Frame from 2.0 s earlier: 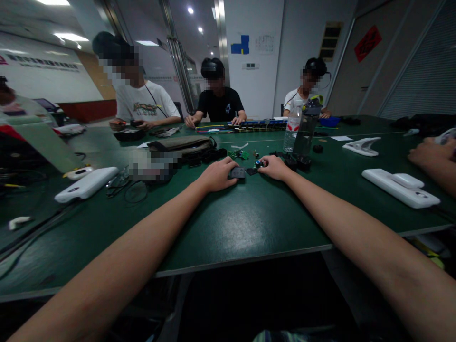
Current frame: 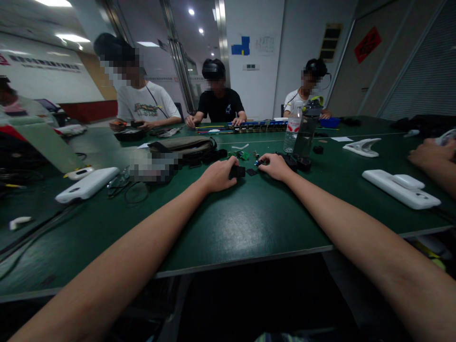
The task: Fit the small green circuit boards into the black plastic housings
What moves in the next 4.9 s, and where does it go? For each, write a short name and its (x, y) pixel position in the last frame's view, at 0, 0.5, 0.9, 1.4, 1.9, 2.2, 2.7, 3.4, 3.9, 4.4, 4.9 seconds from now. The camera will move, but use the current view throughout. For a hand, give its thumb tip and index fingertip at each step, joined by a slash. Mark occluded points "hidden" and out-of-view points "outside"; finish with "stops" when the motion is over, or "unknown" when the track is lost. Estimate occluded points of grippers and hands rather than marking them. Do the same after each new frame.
right hand: (260, 167)/(258, 164) (259, 169)/(257, 164) (259, 169)/(257, 163) (259, 169)/(256, 164) (259, 169)/(257, 164) (259, 169)/(257, 164) (259, 169)/(256, 164) (258, 169)/(256, 163) (259, 169)/(256, 163) (254, 169)/(251, 166) (246, 180)/(245, 177)

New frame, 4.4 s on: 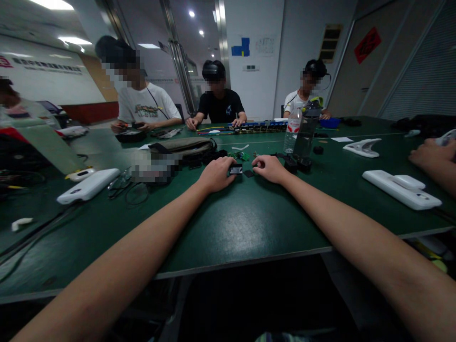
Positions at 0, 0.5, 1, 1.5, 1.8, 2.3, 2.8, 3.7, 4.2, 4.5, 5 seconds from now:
small flat black cover plate: (249, 174) (250, 174) (253, 173) (254, 172) (253, 172) (255, 165) hidden hidden hidden hidden hidden
right hand: (254, 169)/(252, 167) (247, 180)/(245, 178) (252, 180)/(245, 175) (252, 180)/(246, 176) (252, 181)/(245, 175) (252, 170)/(247, 166) (261, 160)/(255, 160) (265, 163)/(259, 163) (265, 169)/(261, 167) (263, 168)/(257, 167) (263, 167)/(258, 163)

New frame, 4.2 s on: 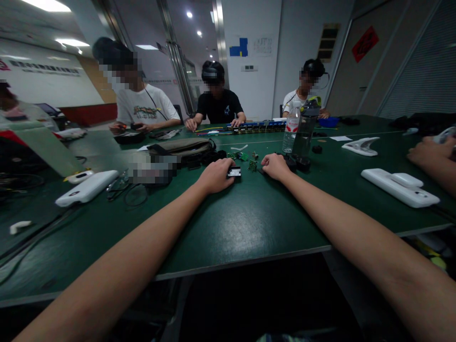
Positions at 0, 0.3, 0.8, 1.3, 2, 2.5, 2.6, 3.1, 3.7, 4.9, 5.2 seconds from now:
right hand: (265, 169)/(260, 167) (262, 168)/(256, 167) (262, 167)/(257, 163) (255, 171)/(250, 164) (252, 172)/(250, 168) stops

